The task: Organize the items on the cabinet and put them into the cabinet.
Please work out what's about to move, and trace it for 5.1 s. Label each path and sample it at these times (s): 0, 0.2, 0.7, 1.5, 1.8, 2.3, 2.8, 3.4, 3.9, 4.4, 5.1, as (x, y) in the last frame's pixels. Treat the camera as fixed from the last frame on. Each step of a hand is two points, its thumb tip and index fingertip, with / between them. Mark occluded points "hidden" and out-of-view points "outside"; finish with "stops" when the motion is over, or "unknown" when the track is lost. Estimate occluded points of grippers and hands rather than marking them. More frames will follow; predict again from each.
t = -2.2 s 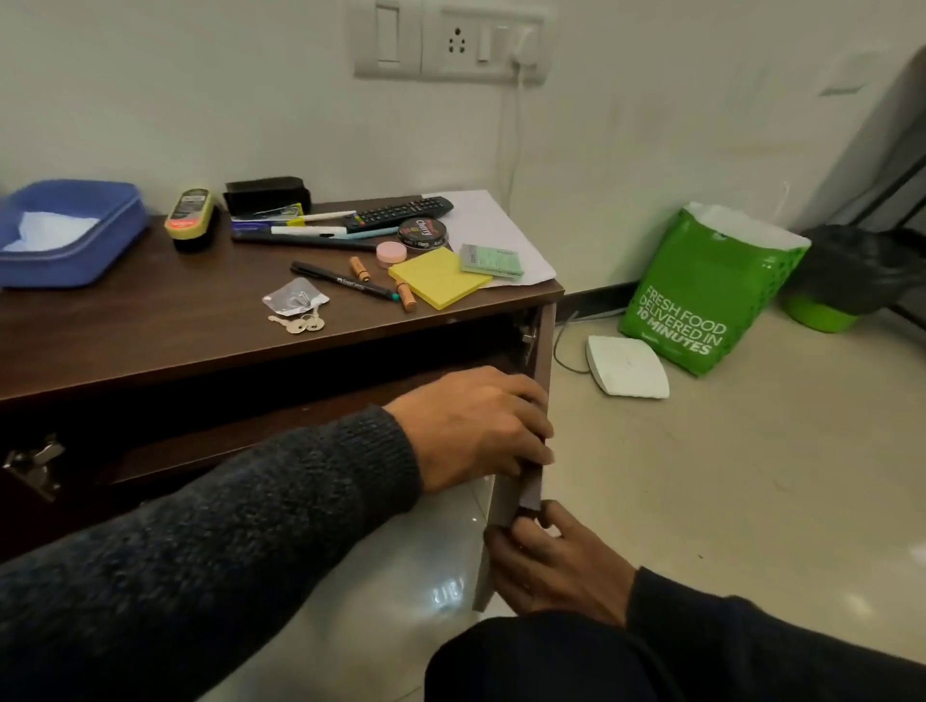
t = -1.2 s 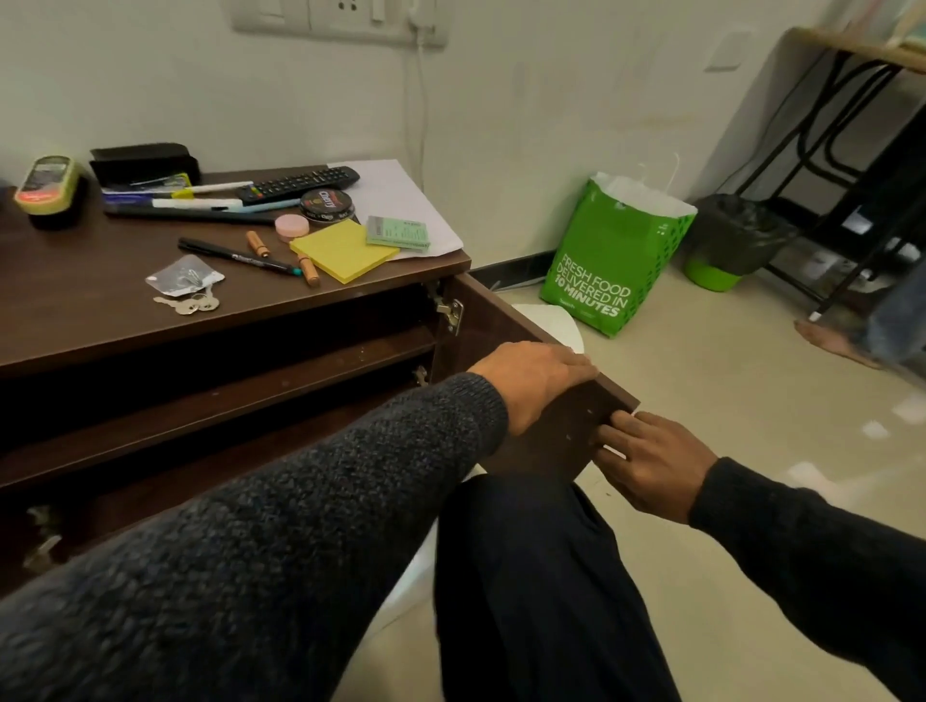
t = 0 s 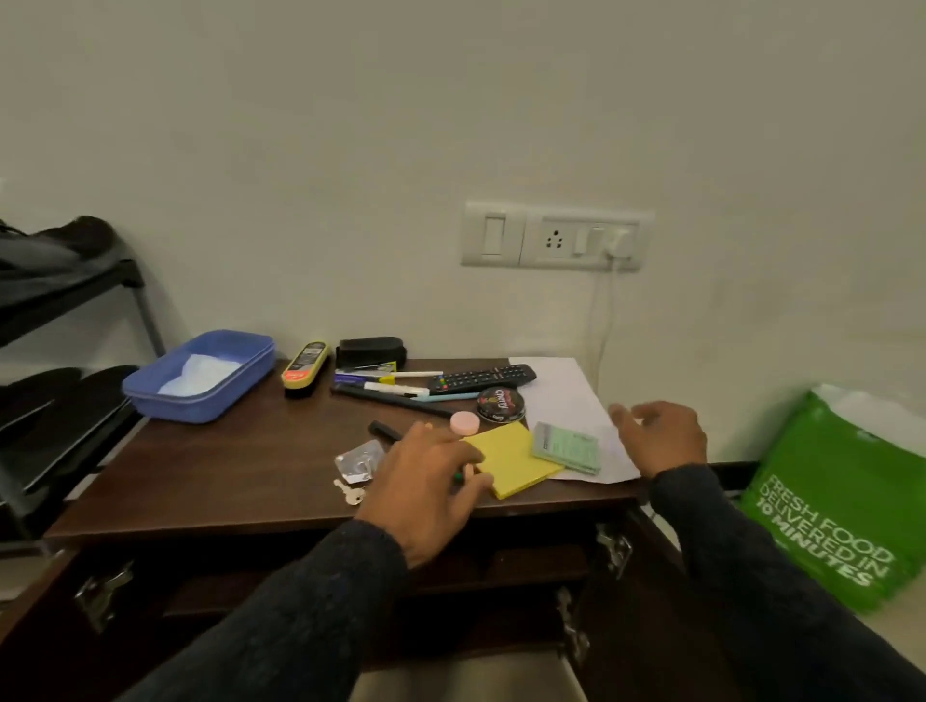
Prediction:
white paper sheet: (572, 411) (568, 411) (569, 383) (646, 326) (611, 383) (500, 602) (498, 560) (503, 557) (529, 535) (525, 541) (521, 537)
small green box: (566, 447) (566, 447) (570, 429) (559, 381) (497, 462) (425, 650) (410, 591) (443, 557) (468, 544) (461, 542) (451, 539)
left hand: (495, 473)/(487, 450) (580, 458)/(523, 424) (567, 426)/(537, 420) (557, 389)/(535, 386) (487, 471)/(477, 461) (421, 680)/(412, 676) (406, 612)/(400, 603) (443, 579)/(432, 537) (461, 556)/(453, 534) (513, 557)/(503, 530) (502, 568)/(507, 566)
right hand: (616, 405)/(630, 418) (602, 432)/(605, 459) (613, 418)/(614, 424) (724, 370)/(720, 372) (679, 457)/(668, 455) (575, 621)/(572, 627) (548, 583)/(537, 559) (532, 604)/(532, 599) (570, 567)/(588, 573) (549, 570)/(552, 566) (559, 569)/(560, 570)

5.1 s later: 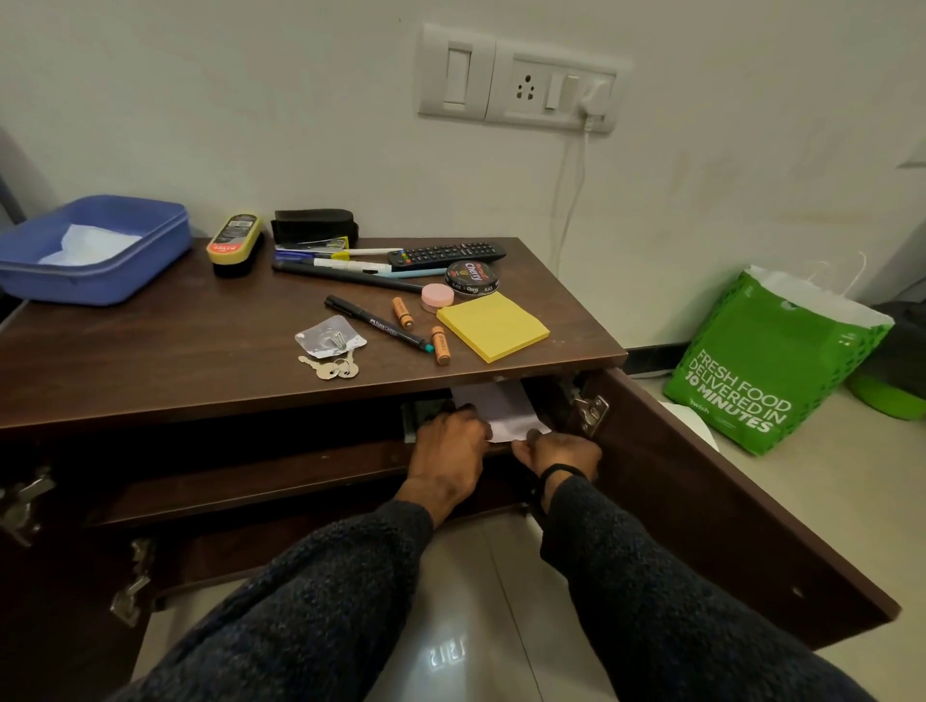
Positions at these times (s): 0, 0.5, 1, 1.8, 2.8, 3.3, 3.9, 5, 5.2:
yellow sticky note pad: (493, 326) (493, 326) (493, 326) (497, 329) (558, 372) (502, 454) (501, 411) (504, 405) (496, 408)
small round pink container: (437, 297) (437, 297) (437, 297) (435, 294) (486, 355) (433, 459) (430, 422) (442, 431) (444, 428)
left hand: (480, 440)/(484, 439) (492, 434)/(501, 421) (502, 354)/(488, 327) (440, 289)/(413, 254) (510, 382)/(494, 332) (453, 478)/(441, 450) (442, 433)/(422, 427) (457, 443)/(437, 416) (460, 447)/(439, 414)
right hand: (534, 437)/(533, 439) (520, 403)/(523, 423) (508, 349)/(529, 351) (480, 355)/(522, 329) (575, 410)/(582, 364) (507, 490)/(514, 435) (469, 432)/(509, 431) (512, 460)/(517, 433) (513, 450)/(520, 424)

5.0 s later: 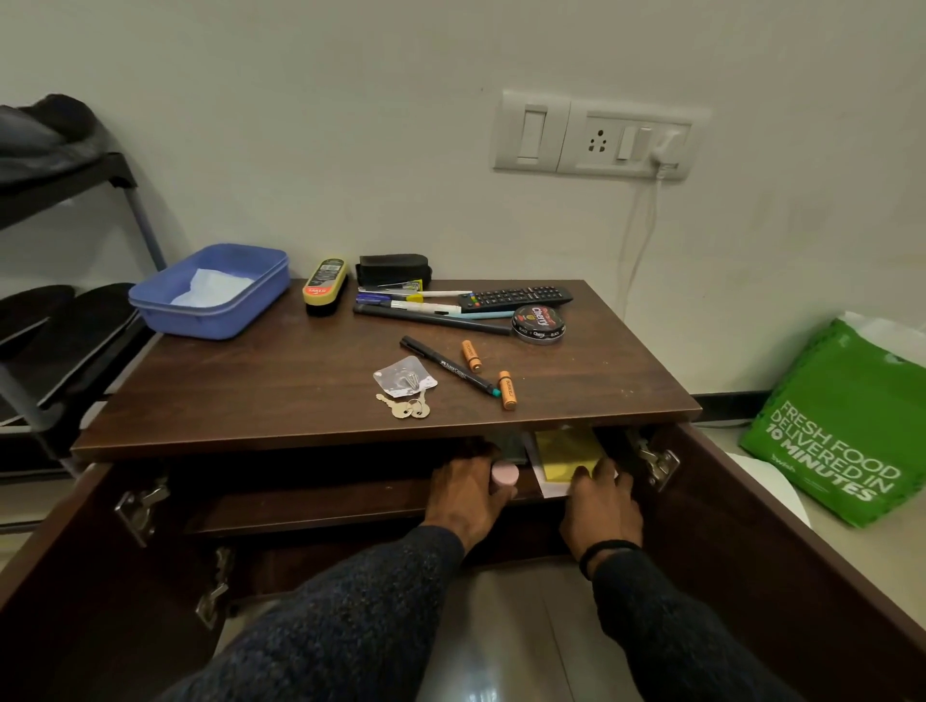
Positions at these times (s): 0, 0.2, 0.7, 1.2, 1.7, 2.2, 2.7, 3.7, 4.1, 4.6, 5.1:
orange battery: (470, 355) (470, 355) (470, 355) (467, 349) (477, 348) (500, 334) (440, 511) (460, 479) stops
orange battery: (506, 389) (506, 389) (506, 389) (505, 385) (513, 380) (498, 434) (483, 494) (483, 474) stops
round shoe polish tin: (538, 323) (538, 323) (538, 323) (538, 323) (538, 323) (538, 323) (538, 323) (538, 323) (538, 323) (536, 323) (555, 310)
left hand: (516, 485)/(497, 455) (520, 489)/(499, 453) (530, 476)/(534, 466) (490, 357)/(465, 324) (497, 362)/(464, 346) (531, 357)/(492, 326) (468, 529)/(432, 500) (474, 512)/(451, 474) (508, 448)/(506, 458) (484, 301)/(485, 291) (515, 302)/(498, 279)
right hand: (571, 507)/(578, 478) (574, 497)/(581, 470) (539, 466)/(539, 453) (503, 390)/(512, 394) (515, 383)/(527, 393) (535, 393)/(530, 392) (501, 510)/(496, 511) (504, 515)/(503, 521) (527, 364)/(533, 365) (515, 331)/(544, 305) (533, 323)/(578, 282)

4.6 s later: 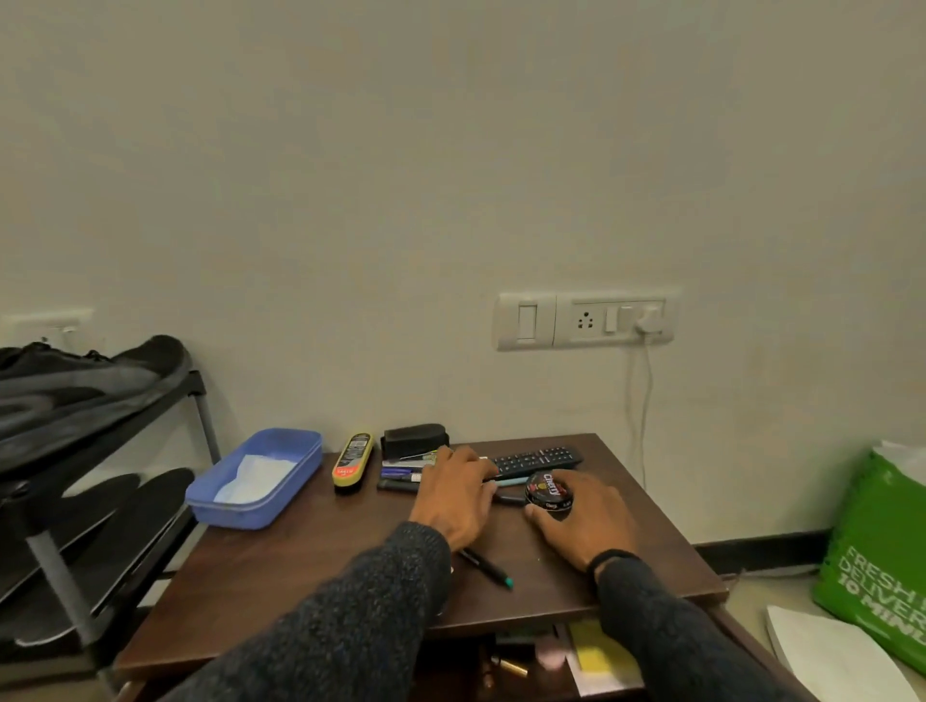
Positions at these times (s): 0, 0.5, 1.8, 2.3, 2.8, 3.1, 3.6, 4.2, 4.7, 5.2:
black remote control: (532, 460) (538, 457) outside (383, 668) (389, 674) (393, 677) (399, 683) stops
round shoe polish tin: (548, 492) (564, 482) outside (447, 669) (447, 666) stops
yellow shoe brush: (353, 460) (353, 460) (353, 460) (353, 460) (353, 460) (353, 460) (356, 454) (350, 444) (354, 481) outside
black shoe shine sponge case: (414, 440) (414, 440) (414, 440) (414, 440) (414, 440) (414, 440) (403, 442) (406, 417) (454, 479) outside
left hand: (495, 478)/(496, 465) (528, 468)/(510, 444) outside (398, 671)/(370, 669) (392, 668)/(372, 690) (365, 471)/(353, 453) (358, 472)/(345, 450) (350, 460)/(341, 442) (356, 517)/(337, 481) outside
right hand: (527, 505)/(555, 473) (544, 497)/(583, 452) outside/(467, 688) (430, 693)/(449, 660) (408, 604)/(416, 613) (434, 463)/(433, 452) (410, 445)/(419, 417) (402, 423)/(413, 400) (451, 510)/(472, 450) outside

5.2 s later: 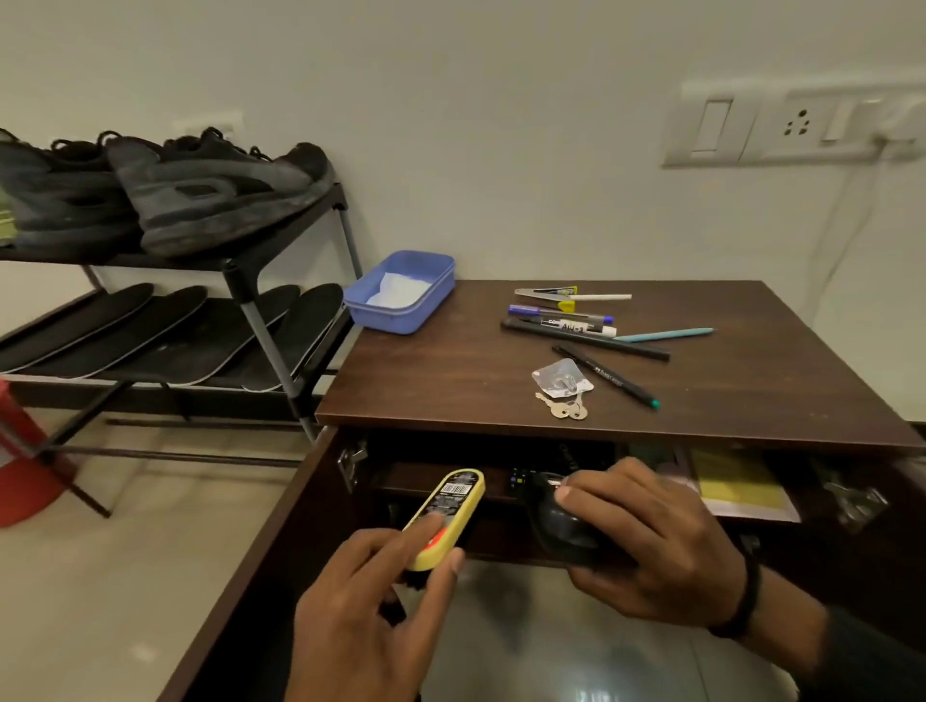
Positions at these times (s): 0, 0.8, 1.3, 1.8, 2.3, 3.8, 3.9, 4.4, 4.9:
yellow shoe brush: (443, 518) (435, 463) hidden hidden hidden (431, 447) stops
black shoe shine sponge case: (567, 517) (483, 450) hidden hidden hidden (487, 454) stops
bunch of keys: (563, 407) (563, 407) (563, 407) (564, 407) (640, 394) hidden hidden hidden hidden
small clear plastic packet: (561, 379) (561, 379) (561, 379) (565, 378) (590, 367) (660, 539) (663, 543) (657, 540) (651, 537)
black pen with teal tip: (606, 376) (606, 376) (606, 376) (606, 376) (606, 376) (606, 376) (606, 376) (606, 376) (588, 377)
left hand: (465, 567)/(446, 517) (427, 461)/(430, 466) (473, 464)/(470, 458) (559, 368)/(573, 337) (588, 365)/(589, 345) (651, 547)/(656, 541) (656, 565)/(660, 560) (717, 489)/(697, 495) (671, 404)/(621, 386)
right hand: (560, 547)/(561, 482) (483, 481)/(471, 452) (482, 486)/(475, 458) (573, 403)/(579, 390) (661, 378)/(650, 379) (701, 573)/(705, 561) (708, 582)/(707, 563) (702, 475)/(691, 474) (641, 354)/(644, 346)

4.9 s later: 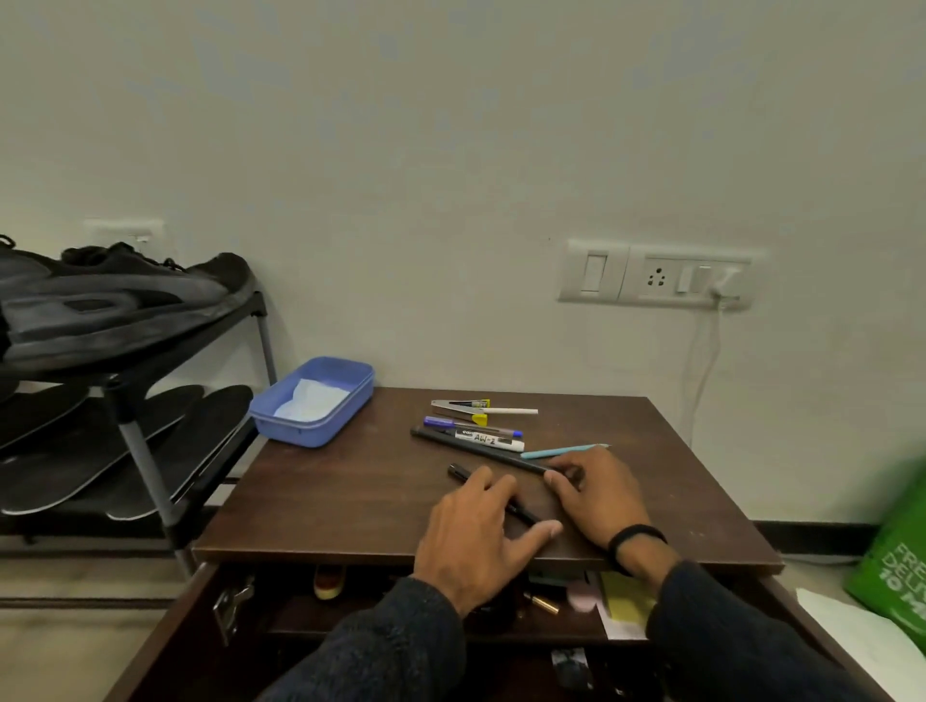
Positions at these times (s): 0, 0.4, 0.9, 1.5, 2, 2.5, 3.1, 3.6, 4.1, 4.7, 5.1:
black pen with teal tip: (495, 496) (463, 473) (475, 454) (505, 583) outside outside hidden hidden (491, 687) (491, 687) hidden
long black tube: (485, 452) (486, 451) (518, 412) (570, 540) outside outside hidden hidden hidden (533, 685) hidden
white marker with black cap: (486, 440) (486, 440) (486, 440) (486, 440) (486, 440) (486, 440) (486, 440) (486, 440) (491, 443) (477, 441) (445, 512)
light blue pen: (564, 450) (564, 450) (564, 450) (564, 450) (564, 450) (564, 450) (564, 450) (564, 450) (555, 453) (568, 454) (551, 506)
left hand: (567, 531)/(523, 509) (536, 515)/(514, 508) (500, 504)/(483, 492) (526, 691)/(531, 690) outside outside (508, 685)/(491, 657) outside/(506, 695) (466, 451)/(476, 425) (447, 447)/(450, 421) (436, 590)/(429, 561)
right hand: (545, 472)/(547, 462) (557, 471)/(555, 462) (585, 461)/(583, 451) (564, 655)/(550, 630) outside outside (531, 691)/(541, 692) (515, 690)/(521, 681) (580, 465)/(576, 429) (606, 476)/(600, 475) (563, 569)/(551, 550)

